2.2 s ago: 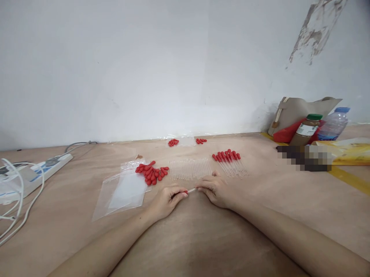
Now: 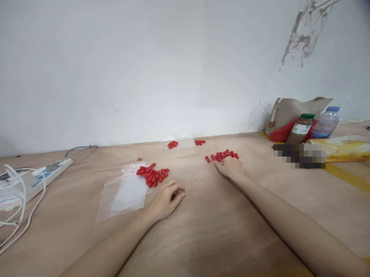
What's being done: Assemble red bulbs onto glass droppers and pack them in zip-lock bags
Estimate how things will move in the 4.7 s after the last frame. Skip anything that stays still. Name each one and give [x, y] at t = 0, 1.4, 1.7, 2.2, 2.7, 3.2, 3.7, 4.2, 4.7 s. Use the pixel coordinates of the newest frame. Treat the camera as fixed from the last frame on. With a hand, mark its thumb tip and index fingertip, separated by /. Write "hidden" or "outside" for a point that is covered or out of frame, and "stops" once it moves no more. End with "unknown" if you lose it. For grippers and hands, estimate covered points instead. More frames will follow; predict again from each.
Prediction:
red rubber bulb: hidden hidden hidden [176, 172] [183, 184] [183, 185] [185, 191] [184, 193] [183, 196]
glass dropper tube: hidden hidden [198, 182] [199, 178] [195, 182] [195, 182] [195, 189] [195, 191] [194, 194]
left hand: [184, 193]/[186, 192] [156, 160]/[154, 160] [156, 166]/[155, 163] [175, 168]/[176, 166] [186, 188]/[185, 182] [186, 188]/[187, 184] [188, 192]/[191, 192] [189, 195]/[191, 194] [191, 197]/[192, 197]
right hand: [214, 160]/[222, 166] [218, 161]/[222, 169] [207, 183]/[201, 178] [206, 181]/[203, 185] [203, 186]/[200, 188] [203, 186]/[200, 188] [202, 188]/[198, 193] [202, 189]/[199, 194] [199, 193]/[196, 198]

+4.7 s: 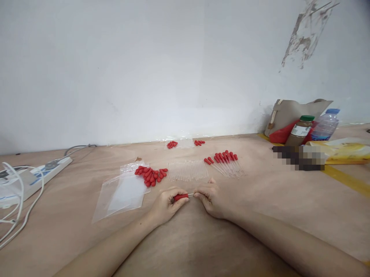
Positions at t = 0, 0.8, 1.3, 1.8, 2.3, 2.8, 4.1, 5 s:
red rubber bulb: [181, 197] [212, 156] [210, 160] hidden hidden hidden hidden hidden
glass dropper tube: [192, 195] [218, 163] [215, 167] hidden hidden hidden hidden hidden
red rubber bulb: hidden hidden hidden hidden hidden [162, 171] [178, 182] [180, 186]
glass dropper tube: hidden hidden hidden hidden hidden [206, 159] [200, 176] [190, 185]
left hand: [188, 198]/[190, 198] [181, 195]/[185, 188] [181, 196]/[185, 196] [181, 196]/[185, 197] [182, 196]/[185, 196] [169, 171]/[166, 174] [180, 184]/[178, 186] [182, 188]/[186, 187]
right hand: [197, 194]/[194, 199] [219, 161]/[224, 170] [212, 165]/[221, 170] [211, 165]/[216, 168] [207, 164]/[209, 164] [208, 163]/[211, 165] [208, 180]/[205, 182] [200, 187]/[196, 189]

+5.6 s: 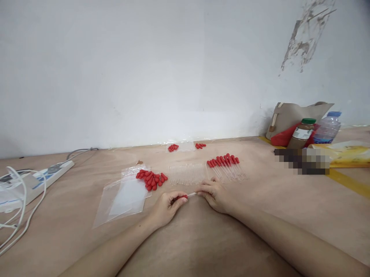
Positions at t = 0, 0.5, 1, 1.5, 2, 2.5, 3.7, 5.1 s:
red rubber bulb: [184, 197] [182, 201] [183, 191] [214, 161] hidden hidden hidden hidden
glass dropper tube: [193, 194] [193, 198] [193, 195] [219, 167] hidden hidden hidden hidden
red rubber bulb: hidden hidden hidden hidden hidden hidden [180, 188] [185, 196]
glass dropper tube: hidden hidden hidden hidden hidden hidden [197, 184] [193, 195]
left hand: [187, 198]/[189, 200] [187, 202]/[190, 203] [181, 197]/[186, 184] [182, 199]/[185, 203] [182, 200]/[180, 203] [183, 200]/[179, 205] [178, 183]/[181, 185] [187, 197]/[191, 201]
right hand: [200, 192]/[196, 196] [199, 197]/[197, 202] [200, 195]/[200, 200] [220, 166]/[223, 175] [215, 166]/[218, 171] [207, 167]/[209, 170] [206, 187]/[202, 188] [200, 193]/[196, 196]

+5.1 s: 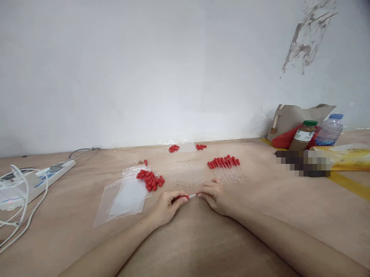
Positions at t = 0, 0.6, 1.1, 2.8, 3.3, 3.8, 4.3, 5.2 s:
red rubber bulb: [185, 197] [182, 202] [183, 193] [207, 165] stops
glass dropper tube: [193, 195] [193, 200] [193, 197] hidden hidden [215, 175] stops
red rubber bulb: hidden hidden hidden hidden [177, 190] [181, 195] [181, 196] [182, 206]
glass dropper tube: hidden hidden hidden hidden [200, 173] [199, 187] [192, 195] [193, 204]
left hand: [187, 197]/[191, 202] [189, 203]/[190, 204] [185, 196]/[190, 190] [145, 162]/[140, 160] [178, 189]/[176, 186] [183, 198]/[186, 197] [186, 199]/[188, 199] [189, 207]/[191, 209]
right hand: [200, 194]/[196, 197] [199, 199]/[197, 206] [196, 201]/[198, 206] [206, 170]/[206, 167] [202, 172]/[204, 168] [206, 190]/[201, 188] [200, 196]/[195, 197] [199, 202]/[199, 207]

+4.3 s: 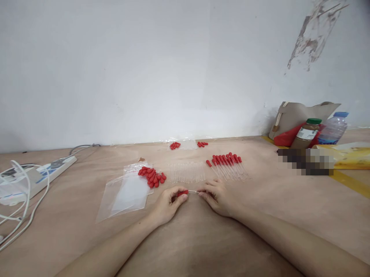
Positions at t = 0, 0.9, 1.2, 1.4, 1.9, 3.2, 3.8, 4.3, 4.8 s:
red rubber bulb: [183, 192] [184, 203] [185, 202] [184, 201] [210, 155] hidden hidden hidden hidden
glass dropper tube: [194, 192] [195, 201] [194, 201] [194, 200] [217, 163] hidden hidden hidden hidden
red rubber bulb: hidden hidden hidden hidden hidden hidden [164, 177] [168, 171] [183, 185]
glass dropper tube: hidden hidden hidden hidden hidden hidden [208, 169] [206, 177] [194, 186]
left hand: [188, 196]/[190, 196] [191, 204]/[193, 205] [192, 203]/[193, 204] [191, 202]/[193, 203] [182, 198]/[185, 189] [183, 199]/[185, 198] [169, 177]/[164, 175] [169, 175]/[169, 175] [184, 190]/[187, 185]
right hand: [202, 193]/[197, 194] [201, 198]/[201, 204] [198, 199]/[198, 206] [197, 197]/[197, 204] [216, 165]/[219, 175] [204, 170]/[206, 167] [210, 174]/[211, 176] [213, 181]/[208, 180] [202, 190]/[199, 192]

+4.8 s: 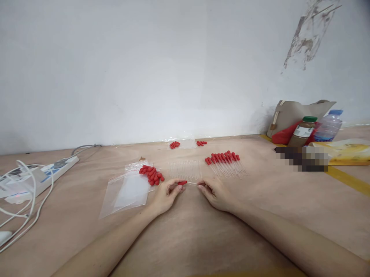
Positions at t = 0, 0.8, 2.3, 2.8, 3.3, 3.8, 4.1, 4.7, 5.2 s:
red rubber bulb: [182, 182] [185, 190] [203, 157] [207, 161] stops
glass dropper tube: [193, 183] [194, 190] [211, 163] [214, 169] stops
red rubber bulb: hidden hidden hidden hidden hidden hidden hidden [178, 179] [185, 189]
glass dropper tube: hidden hidden hidden hidden hidden [200, 165] [206, 164] [202, 178] [195, 187]
left hand: [183, 186]/[186, 182] [187, 191]/[191, 193] [182, 192]/[182, 186] [183, 194]/[184, 190] [181, 192]/[182, 190] [165, 178]/[163, 175] [166, 175]/[166, 177] [173, 181]/[178, 179] [187, 189]/[189, 189]
right hand: [200, 186]/[197, 188] [201, 188]/[198, 193] [212, 166]/[213, 172] [214, 162]/[219, 168] [203, 165]/[205, 167] [203, 166]/[203, 167] [210, 167]/[212, 170] [212, 180]/[206, 179] [204, 186]/[200, 186]

